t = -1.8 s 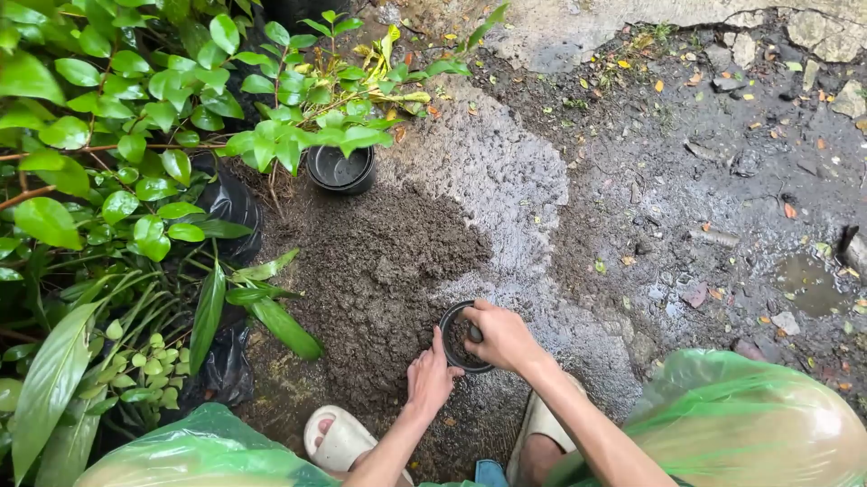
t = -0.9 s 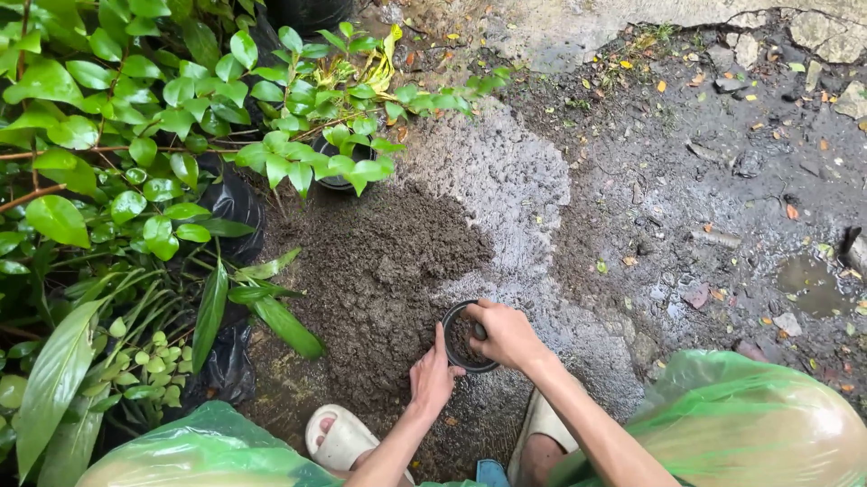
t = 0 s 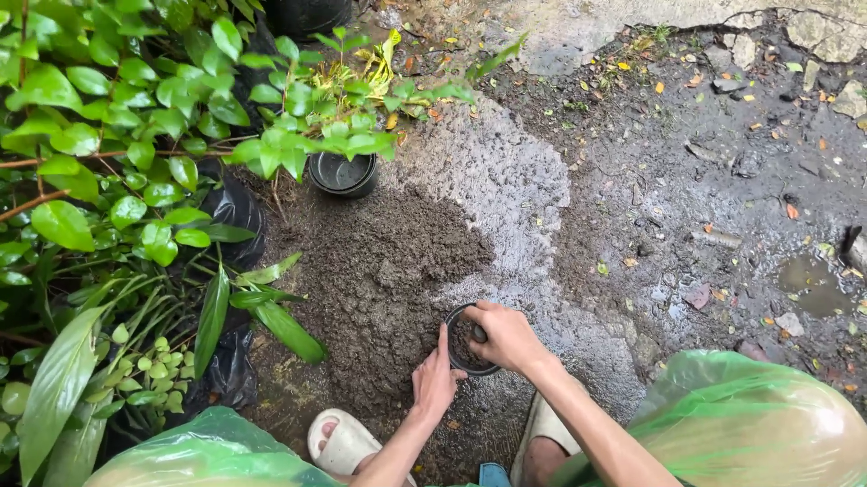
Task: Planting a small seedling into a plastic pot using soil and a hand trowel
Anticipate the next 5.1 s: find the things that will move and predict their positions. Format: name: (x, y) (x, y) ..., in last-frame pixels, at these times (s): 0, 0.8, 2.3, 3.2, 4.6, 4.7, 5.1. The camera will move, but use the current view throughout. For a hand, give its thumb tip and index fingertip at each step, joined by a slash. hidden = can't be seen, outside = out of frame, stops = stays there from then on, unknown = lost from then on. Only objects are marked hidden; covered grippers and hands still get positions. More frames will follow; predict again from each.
hand trowel with dark wooden handle: (478, 331) (476, 329) (478, 330) (476, 330) (484, 323) (481, 323) (485, 315)
left hand: (450, 370)/(439, 324) (449, 369)/(439, 321) (449, 370)/(438, 322) (450, 369)/(437, 322) (452, 368)/(440, 322) (455, 369)/(439, 322) (468, 368)/(444, 320)

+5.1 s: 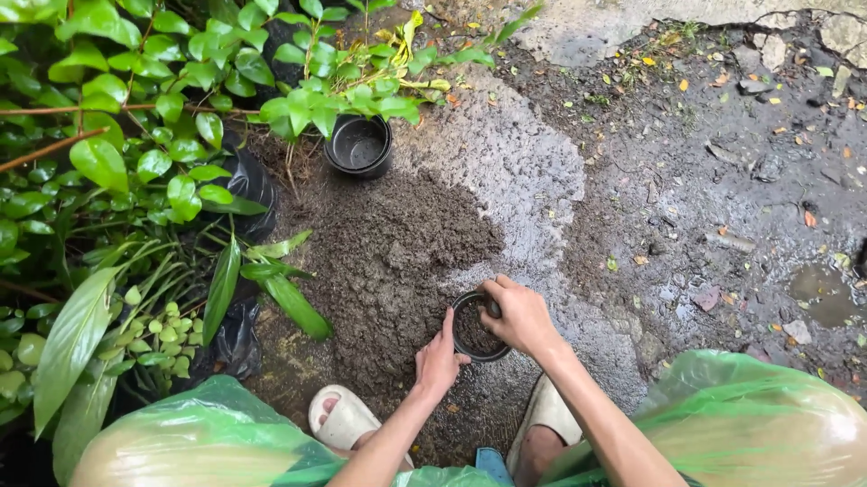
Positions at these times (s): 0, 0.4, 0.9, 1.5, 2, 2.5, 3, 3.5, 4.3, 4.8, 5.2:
hand trowel with dark wooden handle: (492, 307) (498, 303) (523, 300) (510, 253) stops
seedling with long yellow-green leaves: hidden hidden hidden hidden hidden hidden hidden (477, 232) (436, 233) (430, 256) (438, 260)
left hand: (471, 360)/(450, 311) (477, 354)/(456, 307) (465, 321)/(453, 303) (470, 290)/(461, 279) (493, 246)/(485, 238) (503, 246)/(491, 239) (467, 245)/(451, 241) (467, 262)/(468, 265) (461, 279)/(467, 278) (472, 283)/(473, 281) (457, 275)/(468, 276)
right hand: (486, 311)/(487, 297) (494, 311)/(492, 294) (522, 296)/(544, 266) (485, 291)/(475, 270) (481, 216)/(482, 206) (505, 241)/(504, 233) (483, 263)/(481, 256) (468, 309)/(466, 297) (499, 290)/(496, 255) (490, 284)/(489, 267) (495, 283)/(500, 282)

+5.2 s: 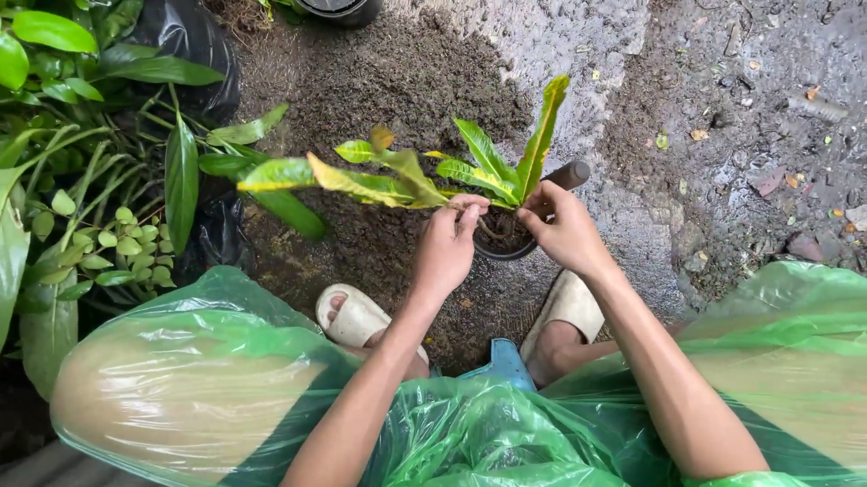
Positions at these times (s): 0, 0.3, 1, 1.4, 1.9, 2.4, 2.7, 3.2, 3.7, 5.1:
hand trowel with dark wooden handle: (558, 181) (558, 181) (545, 192) (546, 181) (543, 185) (545, 188) (543, 192) (583, 167) (574, 184) (588, 194)
seedling with long yellow-green leaves: (440, 183) (453, 200) (440, 203) (436, 211) (438, 211) (440, 208) (436, 208) (438, 213) (434, 213) (418, 207)
left hand: (470, 209)/(485, 208) (477, 224)/(489, 215) (461, 207)/(467, 207) (464, 207)/(472, 199) (476, 212)/(480, 199) (480, 213)/(485, 200) (473, 209)/(480, 196) (474, 214)/(476, 199) (466, 212)/(472, 207) (457, 214)/(462, 211)
right hand: (520, 213)/(525, 210) (521, 212)/(522, 206) (548, 184)/(559, 158) (560, 178)/(576, 155) (556, 185)/(569, 162) (556, 186)/(570, 162) (553, 190)/(566, 166) (651, 141)/(662, 134) (579, 211)/(597, 205) (637, 224)/(623, 188)

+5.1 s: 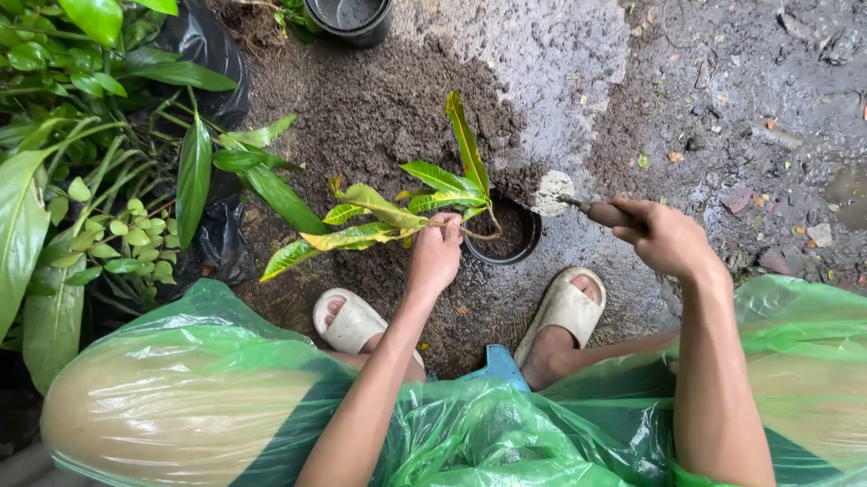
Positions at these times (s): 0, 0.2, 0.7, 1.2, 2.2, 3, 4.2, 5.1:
hand trowel with dark wooden handle: (585, 207) (582, 223) (537, 210) (541, 211) (541, 213) (539, 214) stops
seedling with long yellow-green leaves: (417, 214) (420, 212) (427, 221) (432, 223) stops
left hand: (456, 222)/(460, 220) (456, 219)/(464, 220) (464, 226)/(469, 227) (469, 228)/(475, 229) stops
right hand: (629, 238)/(616, 203) (612, 250)/(607, 222) (533, 221)/(541, 203) (545, 224)/(541, 205) (544, 232)/(537, 211) (537, 230)/(532, 210) stops

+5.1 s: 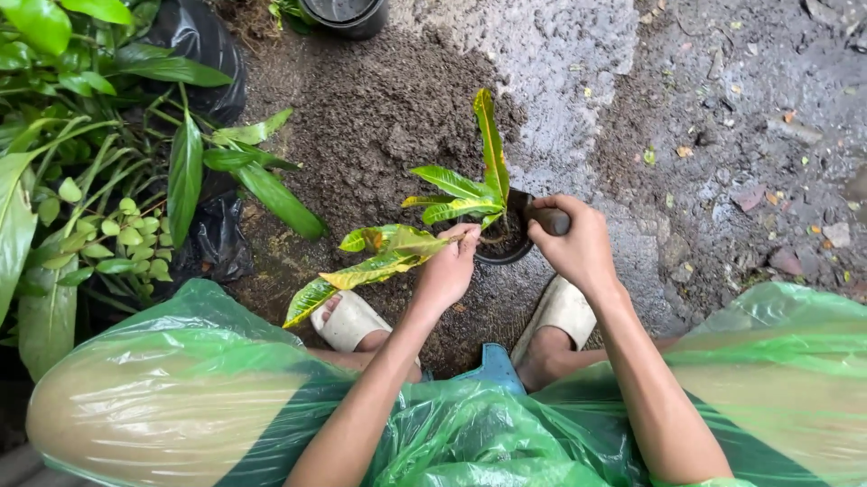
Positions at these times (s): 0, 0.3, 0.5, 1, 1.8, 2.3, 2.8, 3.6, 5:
left hand: (474, 231)/(480, 232) (470, 235)/(478, 234) (472, 237)/(479, 235) (471, 225)/(463, 195) (477, 236)/(488, 242) (471, 240)/(487, 239) (470, 241)/(484, 242) stops

